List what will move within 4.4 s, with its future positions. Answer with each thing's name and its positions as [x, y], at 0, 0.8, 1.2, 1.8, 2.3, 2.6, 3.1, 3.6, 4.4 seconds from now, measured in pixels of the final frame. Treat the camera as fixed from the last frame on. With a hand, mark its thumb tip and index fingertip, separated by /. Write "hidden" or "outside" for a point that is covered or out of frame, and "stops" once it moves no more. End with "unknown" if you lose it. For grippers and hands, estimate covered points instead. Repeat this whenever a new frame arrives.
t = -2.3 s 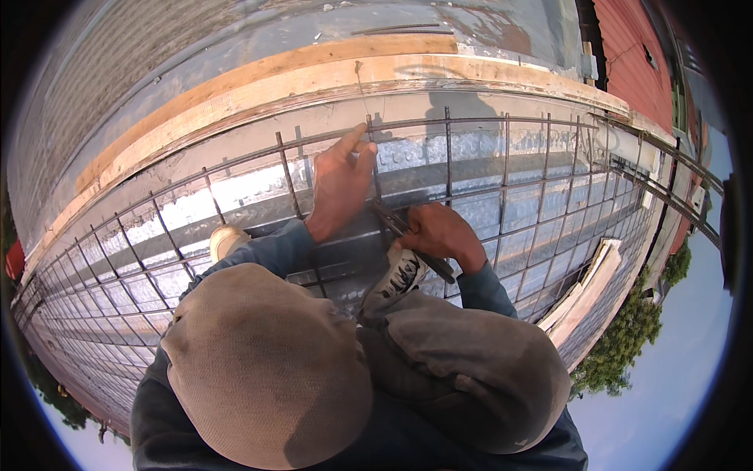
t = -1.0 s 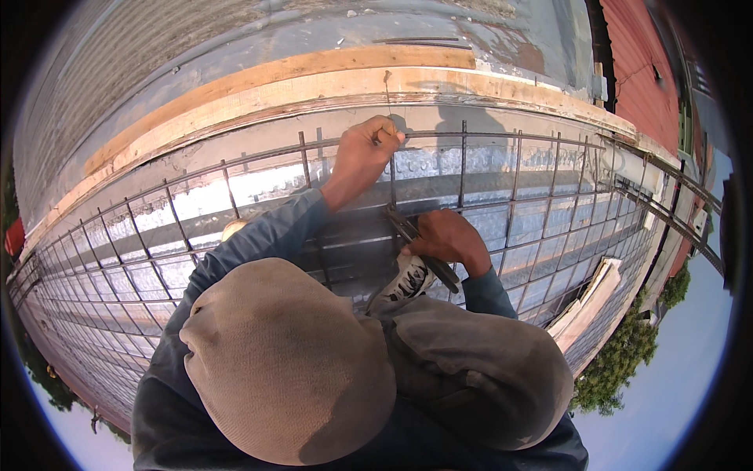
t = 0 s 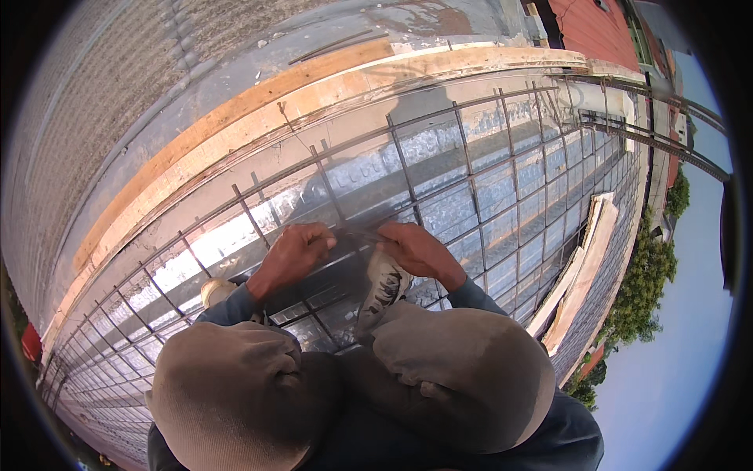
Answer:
metal tie-wire pincers: [374, 240] hidden hidden hidden hidden hidden hidden [288, 252] [392, 381]
thin tie wire: [333, 239] hidden hidden hidden hidden hidden hidden [238, 259] hidden
left hand: [332, 242]/[327, 249] [249, 260]/[259, 265] [233, 255]/[245, 257] [231, 253]/[243, 254] [229, 250]/[242, 250] [229, 250]/[242, 250] [233, 249]/[246, 248] [237, 267]/[242, 268] [242, 262]/[241, 264]
right hand: [378, 246]/[379, 239] [339, 225]/[335, 213] [324, 209]/[316, 194] [296, 229]/[305, 219] [301, 234]/[308, 223] [304, 237]/[309, 226] [308, 240]/[312, 229] [284, 288]/[286, 262] outside/[326, 408]

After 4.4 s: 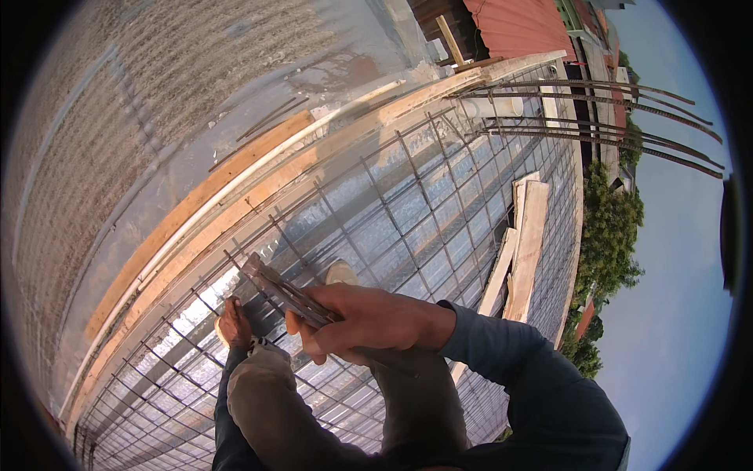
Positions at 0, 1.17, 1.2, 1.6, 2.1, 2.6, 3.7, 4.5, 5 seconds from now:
metal tie-wire pincers: [315, 313] outside outside [592, 395] [570, 384] hidden [584, 264] [603, 184] [608, 151]
left hand: [237, 301]/[236, 303] outside outside [650, 346]/[646, 355] [668, 248]/[665, 254] [666, 168]/[657, 139] [650, 136]/[635, 126] [624, 107]/[615, 114] [653, 176]/[648, 187]
right hand: [312, 345]/[301, 333] outside outside [598, 416]/[584, 399] [581, 383]/[575, 371] [516, 395]/[510, 399] [588, 255]/[587, 256] [607, 178]/[602, 178] [609, 151]/[606, 149]

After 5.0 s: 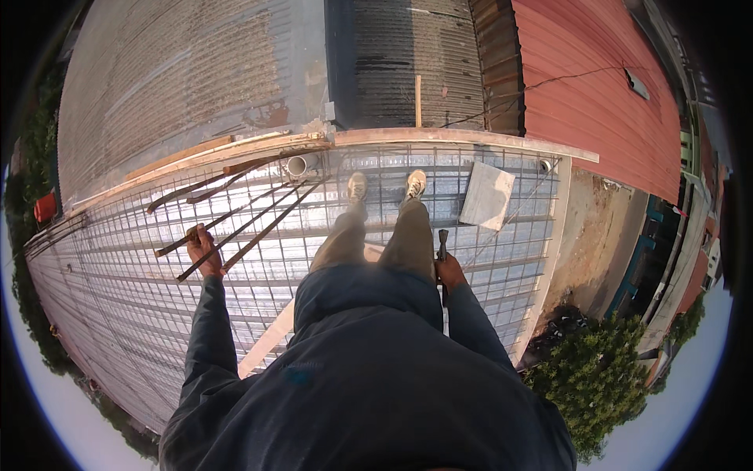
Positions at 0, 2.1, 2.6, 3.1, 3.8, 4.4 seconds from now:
metal tie-wire pincers: [442, 264] [349, 208] [344, 198] [341, 205] stops
thin tie wire: hidden hidden hidden hidden [335, 157] [324, 137]
right hand: [434, 261]/[434, 258] [348, 207]/[346, 206] [353, 176]/[351, 177] [324, 155]/[323, 157] [337, 159]/[335, 164] [320, 125]/[319, 124]

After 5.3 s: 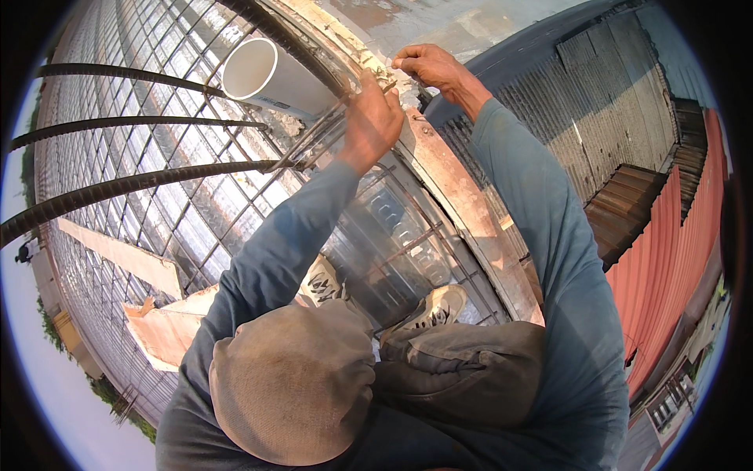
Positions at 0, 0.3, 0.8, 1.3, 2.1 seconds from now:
thin tie wire: [386, 73] [387, 70] [382, 78] [377, 82] [389, 90]
left hand: [395, 93]/[366, 74] [398, 98]/[372, 76] [397, 103]/[376, 81] [395, 98]/[388, 86] [400, 92]/[414, 86]
right hand: [394, 64]/[393, 70] [391, 55]/[392, 63] [389, 67]/[389, 64] [378, 79]/[395, 82] [395, 80]/[402, 84]

